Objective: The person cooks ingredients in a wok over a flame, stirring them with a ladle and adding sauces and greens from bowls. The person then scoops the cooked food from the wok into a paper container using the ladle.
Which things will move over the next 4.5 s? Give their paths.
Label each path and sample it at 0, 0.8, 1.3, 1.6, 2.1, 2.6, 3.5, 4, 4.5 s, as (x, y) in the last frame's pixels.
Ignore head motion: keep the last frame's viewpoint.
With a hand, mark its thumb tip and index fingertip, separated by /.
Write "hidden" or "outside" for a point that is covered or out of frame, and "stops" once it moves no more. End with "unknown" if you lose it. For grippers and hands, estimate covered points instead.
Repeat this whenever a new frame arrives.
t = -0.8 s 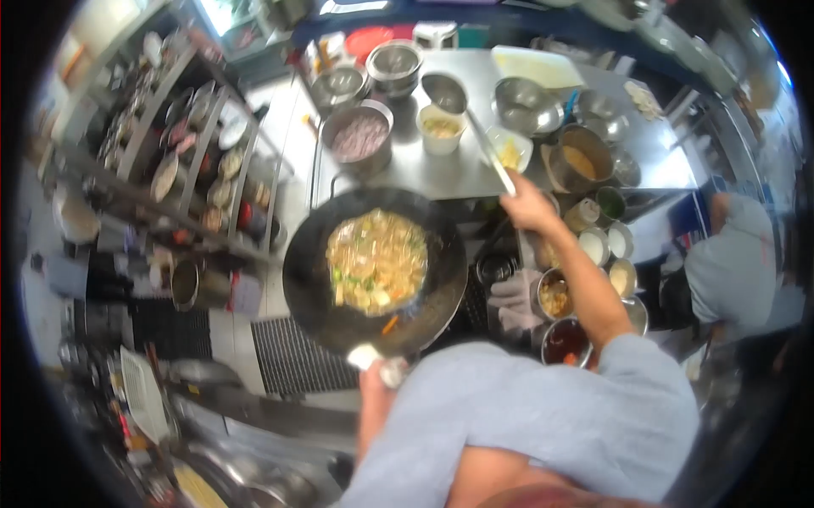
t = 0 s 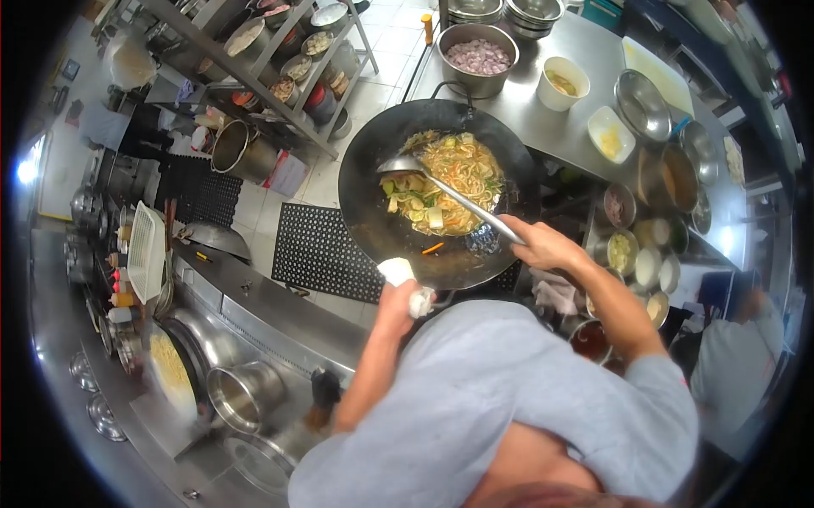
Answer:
long metal ladle: (458, 198) (461, 257) (485, 221) (507, 220) (606, 148) (609, 117) (506, 206) (516, 208) (549, 208)
right hand: (519, 244)/(504, 213) (520, 298)/(497, 287) (543, 290)/(516, 269) (540, 273)/(520, 253) (622, 199)/(605, 180) (611, 173)/(616, 153) (550, 272)/(543, 236) (583, 250)/(560, 224) (591, 278)/(583, 242)

